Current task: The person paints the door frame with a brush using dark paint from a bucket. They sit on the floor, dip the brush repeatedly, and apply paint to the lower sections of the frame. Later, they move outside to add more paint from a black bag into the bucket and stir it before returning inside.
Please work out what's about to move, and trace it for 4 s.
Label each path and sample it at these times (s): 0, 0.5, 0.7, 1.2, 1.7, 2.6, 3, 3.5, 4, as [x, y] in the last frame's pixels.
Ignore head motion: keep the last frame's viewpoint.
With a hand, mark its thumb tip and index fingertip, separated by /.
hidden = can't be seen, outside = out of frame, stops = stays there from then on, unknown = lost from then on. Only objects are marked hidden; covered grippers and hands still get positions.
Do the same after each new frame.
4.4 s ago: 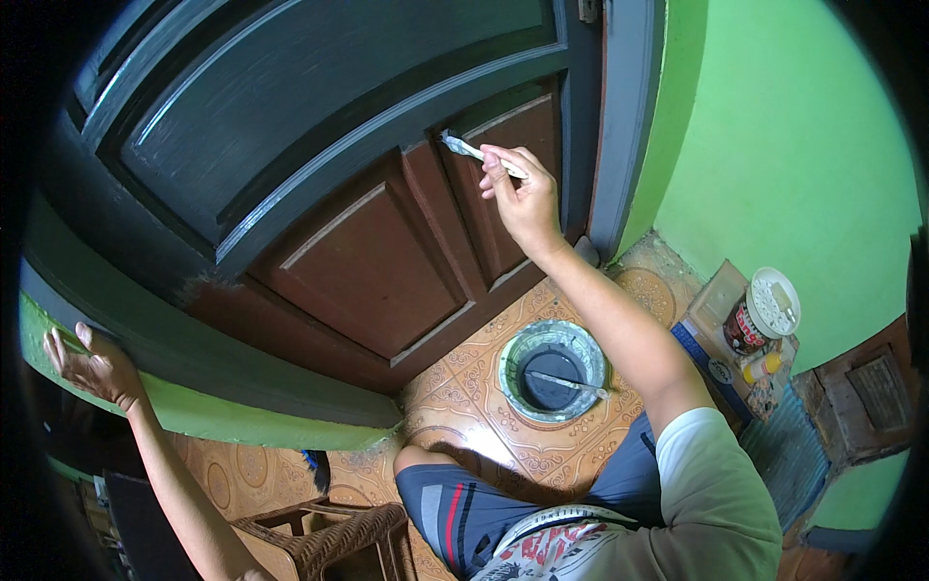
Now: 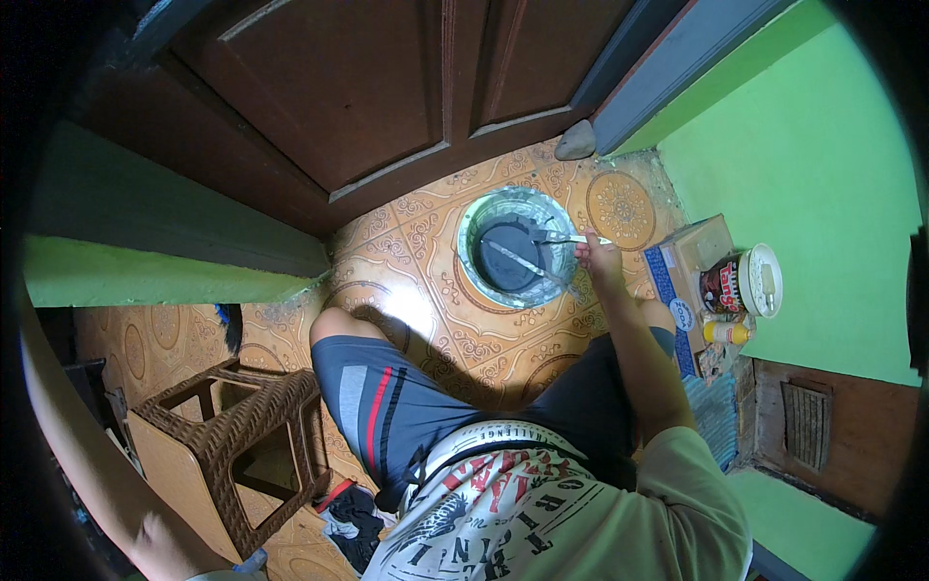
small paintbrush: [563, 238] [584, 240] [590, 232] [617, 234] [789, 268] hidden hidden hidden hidden
green bucket of dark paint with stirring stick: [517, 247] [517, 247] [517, 247] [524, 249] [616, 291] [839, 531] hidden outside outside
right hand: [588, 228]/[580, 236] [584, 240]/[586, 236] [590, 233]/[589, 231] [619, 237]/[615, 235] [793, 276]/[787, 268] unknown

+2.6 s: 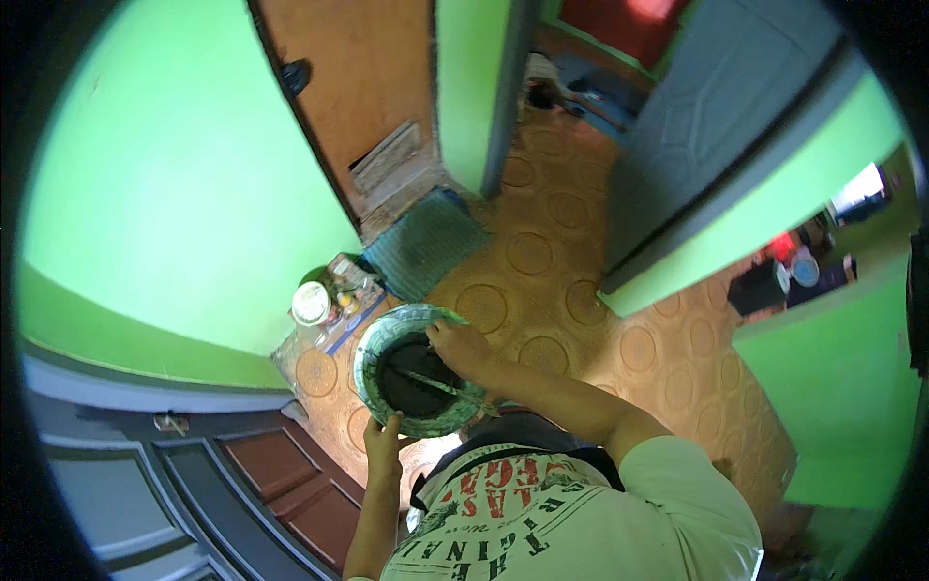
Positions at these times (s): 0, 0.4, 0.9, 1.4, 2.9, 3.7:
green bucket of dark paint with stirring stick: [422, 370] [530, 378] [628, 371] [729, 333] [781, 197] [782, 163]
left hand: [400, 414]/[397, 408] [536, 418]/[530, 411] [681, 372]/[671, 368] [778, 320]/[770, 318] [806, 185]/[802, 184] [798, 150]/[796, 150]
right hand: [438, 344]/[439, 336] [603, 364]/[604, 355] [757, 392]/[754, 393] [785, 392]/[782, 393] [819, 212]/[817, 212] [821, 179]/[820, 182]

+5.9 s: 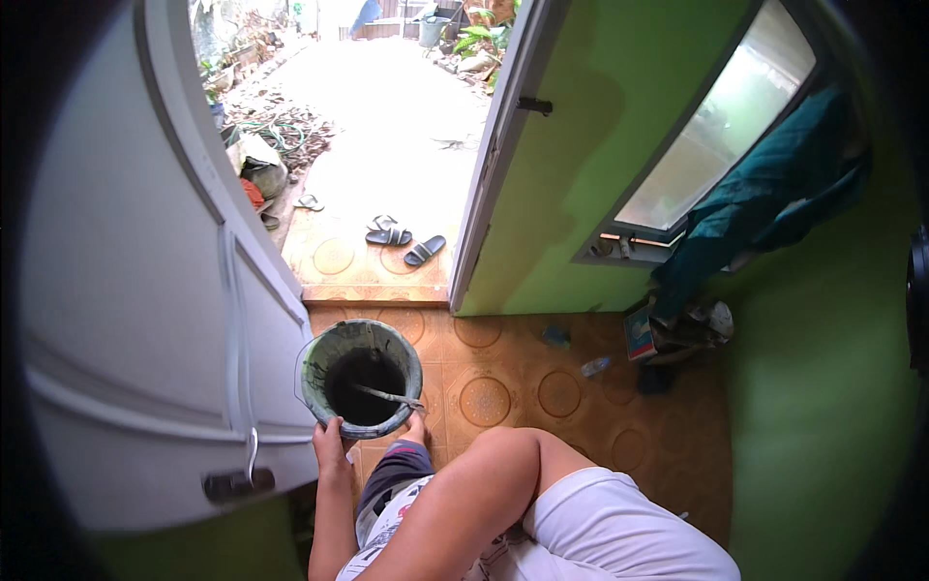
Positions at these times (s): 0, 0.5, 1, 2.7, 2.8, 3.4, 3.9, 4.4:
small paintbrush: hidden hidden hidden hidden [568, 95] [570, 113] [569, 142] [563, 158]
green bucket of dark paint with stirring stick: [361, 379] [326, 211] [344, 128] [515, 76] [527, 79] [567, 110] [565, 139] [559, 155]
left hand: [333, 419]/[332, 415] [305, 213]/[305, 215] [334, 119]/[332, 124] [516, 65]/[514, 68] [527, 68]/[526, 70] [565, 97]/[563, 99] [565, 129]/[564, 130] [561, 146]/[559, 147]

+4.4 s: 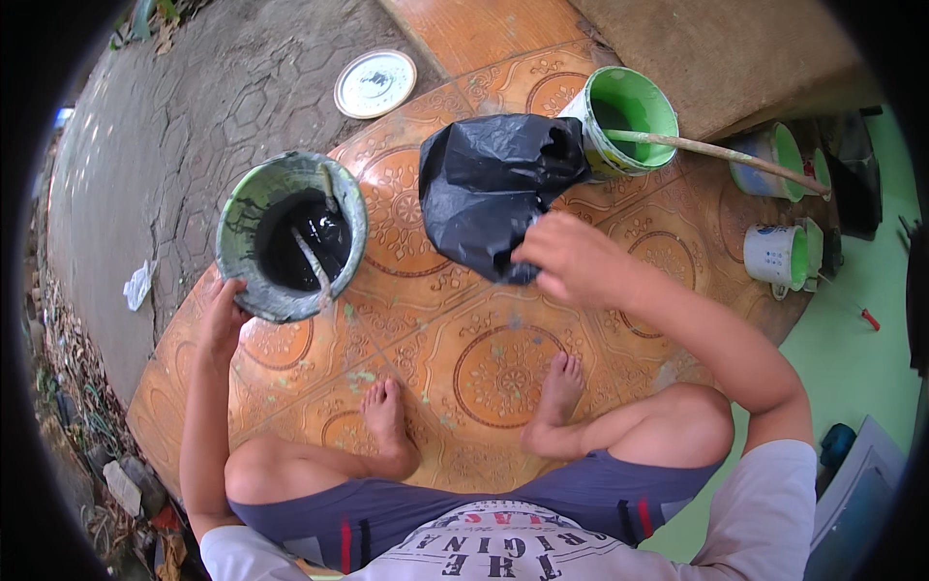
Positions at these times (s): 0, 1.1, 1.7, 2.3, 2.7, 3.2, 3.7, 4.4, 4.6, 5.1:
large black plastic bag: [493, 193] [490, 201] [504, 252] [494, 227] [496, 240] [486, 235] [478, 240] [468, 268] [462, 280] [484, 275]
small plastic pouch of dark paint: hidden hidden hidden hidden hidden hidden hidden hidden [460, 282] [480, 277]
left hand: [240, 280]/[247, 267] [212, 276]/[206, 275] [466, 285]/[450, 278] [446, 259]/[441, 253] [430, 272]/[444, 257] [423, 260]/[422, 250] [412, 279]/[424, 242] [443, 313]/[456, 251] [469, 307]/[472, 265] [469, 291]/[473, 274]
right hand: [541, 270]/[527, 256] [511, 347]/[484, 329] [531, 356]/[515, 335] [512, 228]/[513, 210] [514, 254]/[510, 219] [457, 213]/[449, 191] [475, 231]/[462, 215] [492, 277]/[485, 265] [488, 291]/[480, 278] [562, 254]/[563, 243]

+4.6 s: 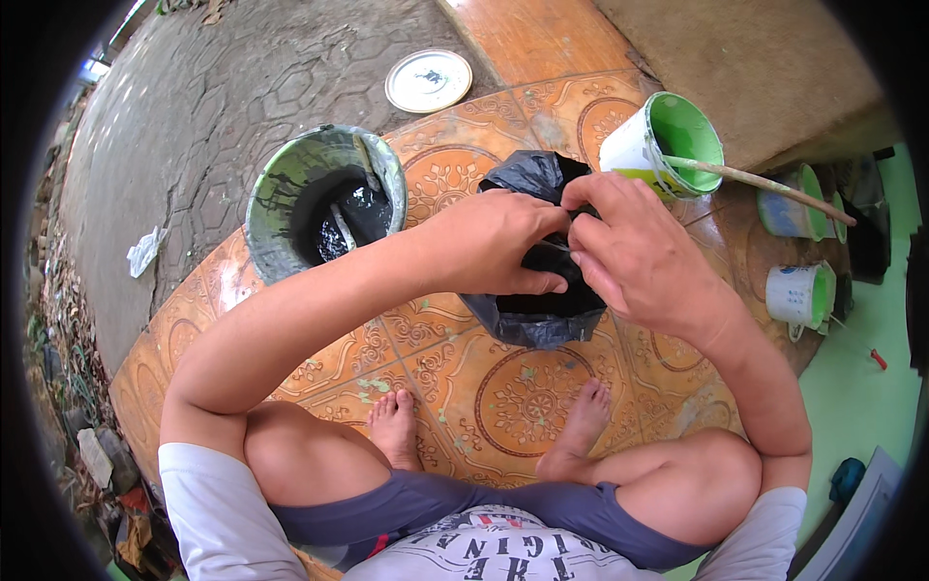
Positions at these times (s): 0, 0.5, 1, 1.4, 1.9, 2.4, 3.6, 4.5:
large black plastic bag: [534, 261] [255, 284] stops
small plastic pouch of dark paint: [552, 250] [575, 246] [592, 262] [595, 235] [409, 293] [210, 298] [281, 281] [300, 284]
left hand: [553, 284]/[558, 238] [563, 260]/[565, 242] [576, 284]/[593, 263] [542, 253]/[540, 243] [364, 362]/[416, 216] [195, 323]/[248, 274] [265, 265]/[309, 276] [303, 278]/[327, 259]
right hand: [591, 258]/[588, 238] [660, 230]/[657, 222] [610, 264]/[598, 241] [643, 241]/[641, 225] [530, 250]/[456, 148] [163, 243]/[172, 227] [260, 307]/[293, 243] [270, 303]/[299, 273]

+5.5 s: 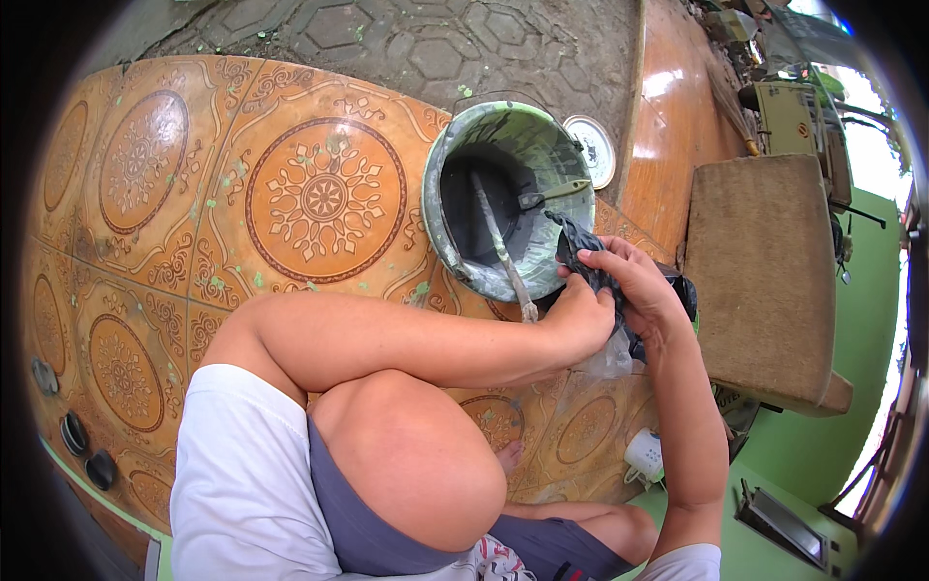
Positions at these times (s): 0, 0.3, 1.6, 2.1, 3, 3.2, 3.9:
small plastic pouch of dark paint: [597, 273] [592, 267] [582, 261] stops
right hand: [583, 255]/[577, 248] [577, 254]/[568, 242] [567, 248]/[564, 254] [569, 246]/[566, 249] [564, 235]/[573, 237] stops

